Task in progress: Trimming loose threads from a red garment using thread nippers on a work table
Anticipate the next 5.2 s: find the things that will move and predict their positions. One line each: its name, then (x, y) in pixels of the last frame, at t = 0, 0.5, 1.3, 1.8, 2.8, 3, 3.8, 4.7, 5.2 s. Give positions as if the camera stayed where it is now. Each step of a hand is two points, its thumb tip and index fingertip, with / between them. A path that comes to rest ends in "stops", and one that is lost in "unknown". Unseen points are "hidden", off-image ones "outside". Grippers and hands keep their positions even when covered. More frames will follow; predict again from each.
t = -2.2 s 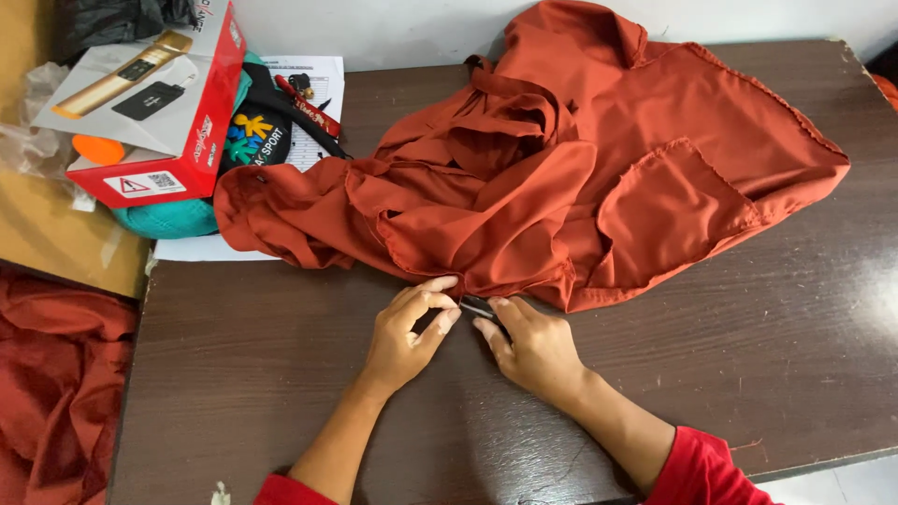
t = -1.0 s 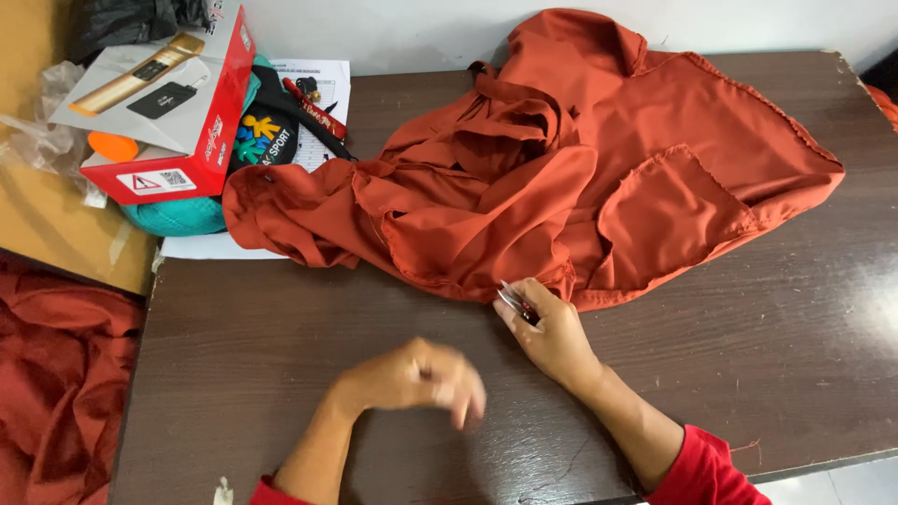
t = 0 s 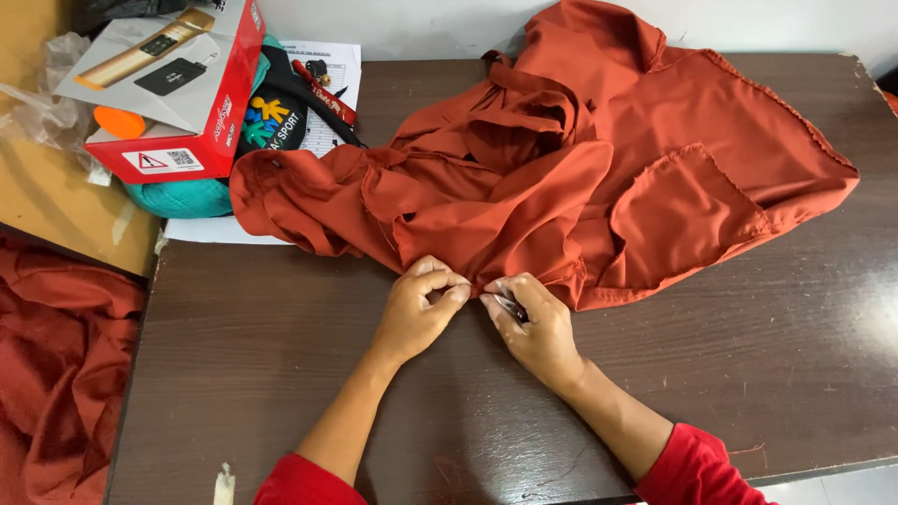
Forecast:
thread nippers: (512, 304) (512, 303) (499, 313) (500, 314) (506, 318) (484, 328) (497, 318) (478, 332) (489, 344)
left hand: (466, 290)/(470, 283) (466, 297)/(473, 292) (464, 292)/(470, 291) (462, 291)/(468, 290) (466, 297)/(472, 297) stops
right hand: (485, 297)/(486, 289) (491, 316)/(486, 306) (483, 324)/(491, 302) (488, 322)/(493, 303) (482, 327)/(487, 302) (479, 324)/(472, 310) (486, 329)/(496, 310) (472, 343)/(469, 326) (488, 349)/(482, 336)

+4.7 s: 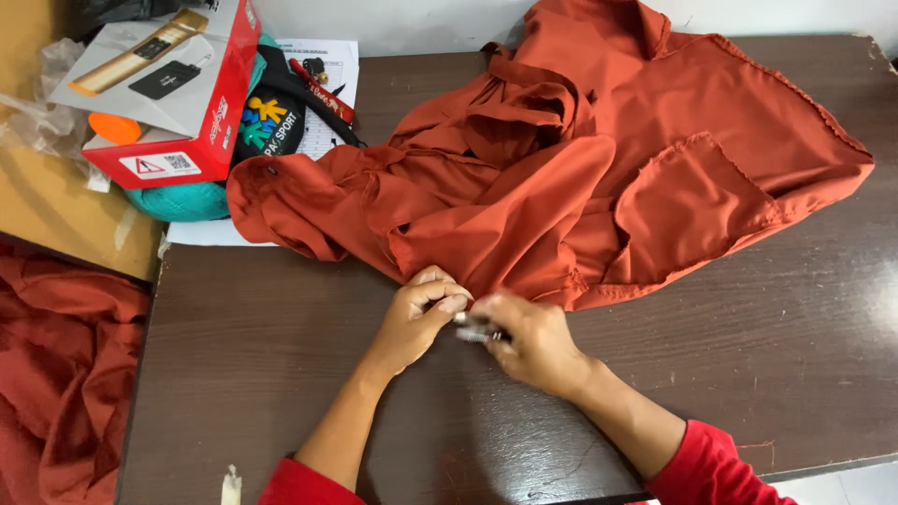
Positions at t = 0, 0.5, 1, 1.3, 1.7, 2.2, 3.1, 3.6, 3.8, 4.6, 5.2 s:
thread nippers: (480, 331) (492, 343) (491, 354) (509, 419) (628, 266) (596, 263) (602, 274) (606, 281) (607, 283) (600, 282) (598, 285)
left hand: (464, 300)/(472, 301) (460, 298)/(472, 303) (454, 294)/(464, 300) (456, 305)/(455, 322) (413, 279)/(406, 307) (547, 267)/(545, 278) (544, 256)/(548, 274) (543, 263)/(544, 266) (546, 258)/(539, 272) (550, 264)/(548, 268) (558, 266)/(555, 274)
right hand: (474, 342)/(471, 326) (490, 348)/(484, 335) (479, 372)/(483, 336) (515, 427)/(530, 418) (597, 282)/(593, 276) (569, 271)/(571, 287) (573, 266)/(573, 276) (592, 270)/(583, 278) (590, 285)/(586, 279) (584, 292)/(593, 274) (586, 296)/(596, 281)

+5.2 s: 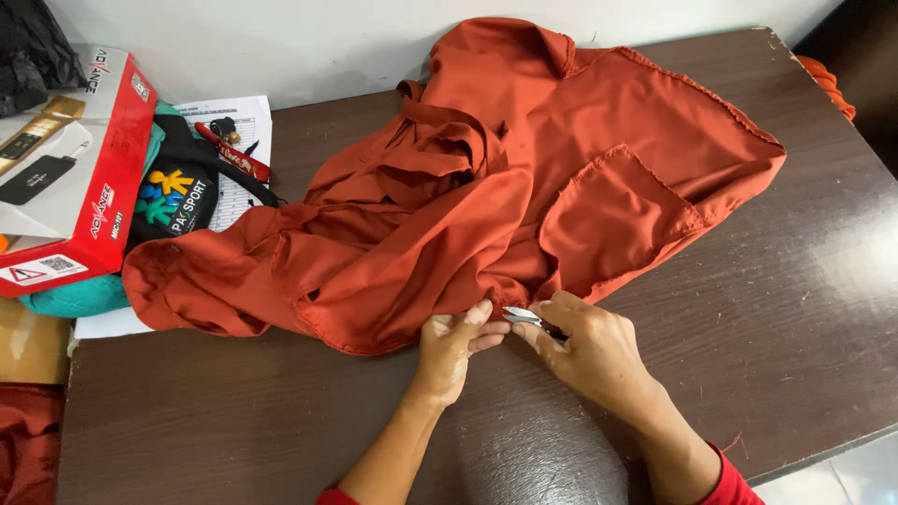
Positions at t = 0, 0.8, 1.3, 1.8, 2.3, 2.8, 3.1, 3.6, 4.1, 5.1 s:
thread nippers: (530, 318) (535, 318) (540, 315) (554, 342) (555, 311) (550, 321) (539, 323) (539, 324) (542, 323) (562, 339)
left hand: (491, 303)/(490, 310) (492, 311)/(496, 308) (500, 314)/(502, 313) (504, 321)/(500, 318) (503, 316)/(503, 312) (496, 313)/(493, 306) (499, 321)/(496, 318) stops
right hand: (519, 333)/(528, 314) (523, 330)/(531, 313) (512, 331)/(517, 324) (510, 350)/(525, 364) (516, 319)/(517, 315) (537, 346)/(537, 316) (529, 338)/(532, 312) (530, 342)/(530, 318) (532, 339)/(532, 320) (510, 354)/(519, 346)

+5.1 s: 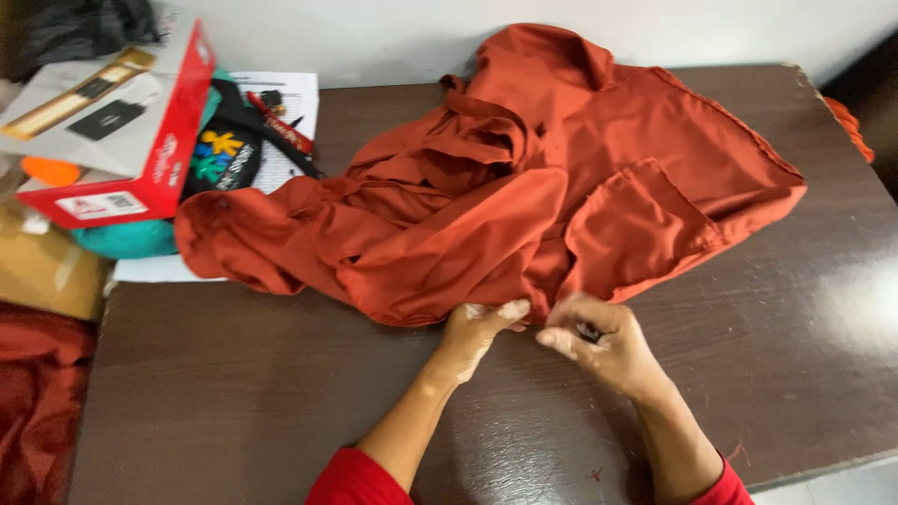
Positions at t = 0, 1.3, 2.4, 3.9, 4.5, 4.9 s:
rust-red garment: (522, 194) (556, 199) stops
thread nippers: (586, 331) (694, 251) (470, 307) (461, 331) (493, 314) (473, 329)
left hand: (527, 310)/(525, 303) (403, 355)/(423, 365) (427, 330)/(432, 329) (418, 332)/(424, 331) (369, 432)/(404, 478) (431, 303)/(445, 330)
right hand: (536, 341)/(544, 335) (678, 246)/(675, 251) (469, 321)/(460, 283) (466, 341)/(448, 314) (484, 332)/(470, 296) (438, 334)/(440, 307)

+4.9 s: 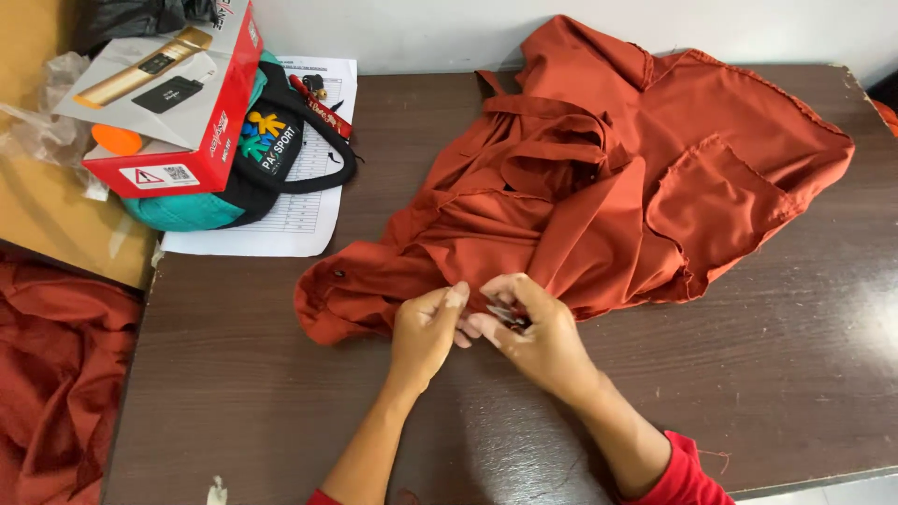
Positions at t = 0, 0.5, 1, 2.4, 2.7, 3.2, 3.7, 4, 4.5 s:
rust-red garment: (599, 189) (594, 188) (599, 192) (568, 197) (575, 197) (577, 193) (574, 192) stops
thread nippers: (507, 316) (491, 451) (610, 319) (540, 231) (510, 298) (520, 303) (502, 327) (505, 316) (497, 321)
left hand: (464, 288)/(476, 316) (456, 290)/(462, 313) (450, 304)/(470, 290) (466, 314)/(469, 294) (468, 320)/(472, 298) (475, 323)/(480, 307) (464, 315)/(469, 300) (469, 322)/(477, 304) (468, 327)/(478, 299)
right hand: (471, 319)/(475, 291) (476, 461)/(463, 460) (620, 328)/(612, 288) (515, 235)/(509, 224) (478, 308)/(476, 298) (488, 312)/(485, 296) (492, 351)/(485, 328) (488, 328)/(490, 319) (485, 327)/(497, 317)

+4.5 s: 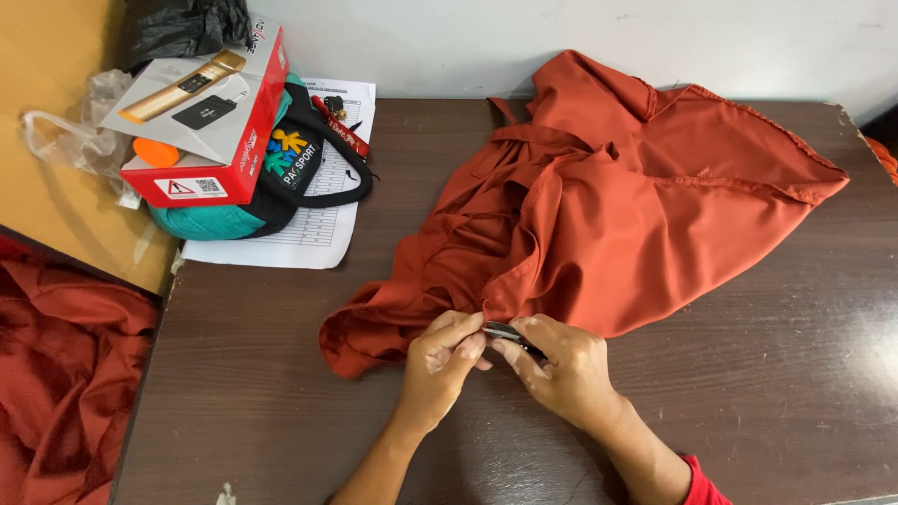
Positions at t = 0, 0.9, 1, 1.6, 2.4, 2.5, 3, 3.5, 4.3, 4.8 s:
rust-red garment: (582, 215) (582, 215) (582, 215) (590, 216) (546, 226) (540, 227) (535, 263) (541, 262) (565, 238) (524, 164)
thread nippers: (509, 335) (567, 379) (523, 353) (571, 350) (523, 237) (553, 281) (689, 406) (624, 195) (714, 280) (689, 272)
left hand: (480, 341)/(490, 314) (481, 346)/(496, 329) (483, 351)/(501, 333) (493, 355)/(477, 333) (279, 340)/(274, 328) (281, 346)/(276, 334) (289, 359)/(293, 345) (300, 371)/(306, 357) (452, 315)/(444, 288) (346, 184)/(351, 173)
right hand: (498, 342)/(510, 332) (515, 392)/(538, 393) (504, 358)/(500, 345) (536, 362)/(519, 375) (512, 253)/(515, 247) (537, 286)/(541, 281) (656, 405)/(644, 403) (602, 204)/(602, 230) (707, 287)/(714, 289) (660, 258)/(663, 259)

